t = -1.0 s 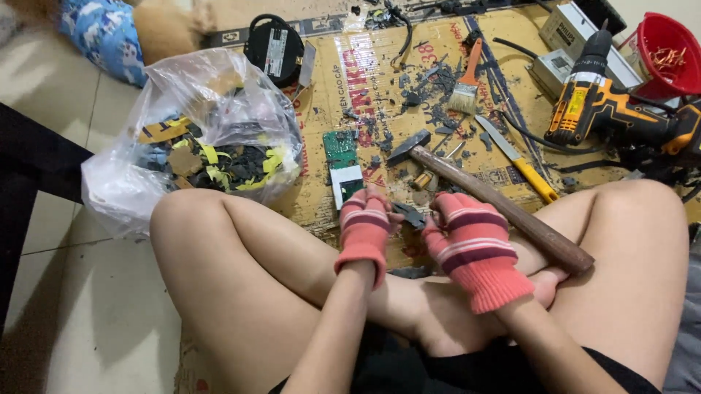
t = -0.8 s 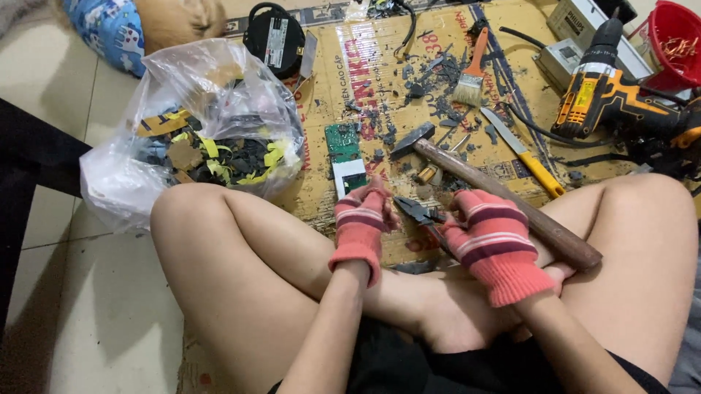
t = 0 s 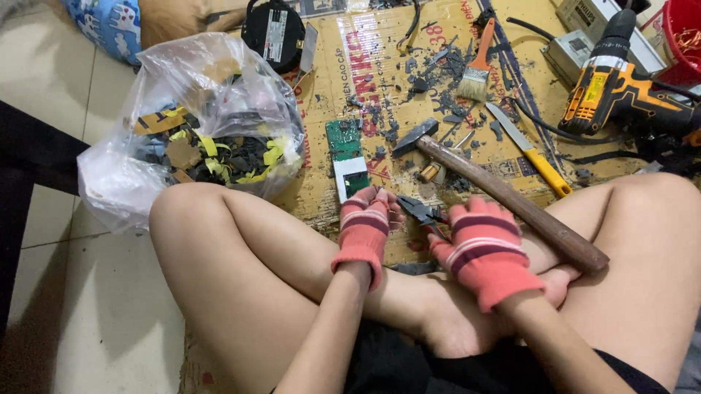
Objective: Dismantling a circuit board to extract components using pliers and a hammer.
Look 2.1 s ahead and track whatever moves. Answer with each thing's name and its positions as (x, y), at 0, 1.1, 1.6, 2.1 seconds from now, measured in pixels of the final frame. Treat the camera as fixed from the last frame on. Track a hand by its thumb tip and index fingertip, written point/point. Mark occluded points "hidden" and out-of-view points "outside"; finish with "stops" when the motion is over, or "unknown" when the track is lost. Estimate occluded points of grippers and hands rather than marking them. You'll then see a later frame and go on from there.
red-handled pliers: (432, 220) (450, 192) (432, 206) (436, 204)
small metal component: (384, 189) (375, 176) (387, 169) (400, 171)
left hand: (381, 191)/(393, 197) (374, 173)/(387, 189) (384, 170)/(390, 185) (398, 173)/(403, 193)
right hand: (434, 239)/(453, 227) (455, 235)/(450, 226) (448, 247)/(433, 243) (452, 247)/(439, 246)

